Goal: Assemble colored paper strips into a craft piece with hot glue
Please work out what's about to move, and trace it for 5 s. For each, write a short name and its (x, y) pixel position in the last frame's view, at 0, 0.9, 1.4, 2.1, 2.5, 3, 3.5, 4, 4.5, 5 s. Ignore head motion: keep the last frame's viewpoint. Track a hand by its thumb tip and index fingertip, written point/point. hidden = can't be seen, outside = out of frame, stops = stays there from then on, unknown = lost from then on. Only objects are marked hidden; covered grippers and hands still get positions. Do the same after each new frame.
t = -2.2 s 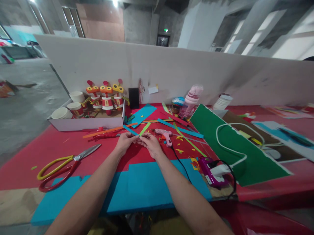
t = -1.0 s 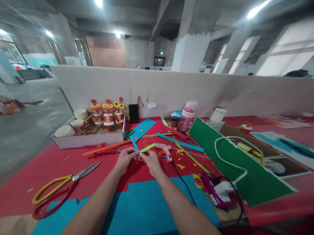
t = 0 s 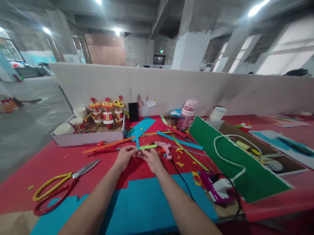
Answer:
left hand: (139, 149)/(138, 150) (139, 150)/(139, 151) (139, 151)/(139, 151) (138, 149)/(138, 151) (138, 150)/(137, 152) (128, 143)/(128, 144) (140, 150)/(140, 149) (139, 150)/(139, 151) stops

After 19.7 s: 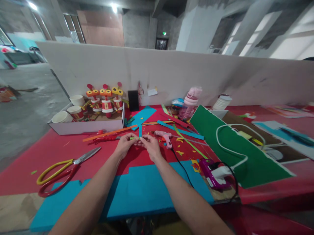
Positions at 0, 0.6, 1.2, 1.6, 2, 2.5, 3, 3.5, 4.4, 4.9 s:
folded green and blue paper strips: (139, 138) (140, 138) (140, 139) (140, 139) (142, 138) (140, 139) (140, 139) (141, 137) (134, 132) (139, 137)

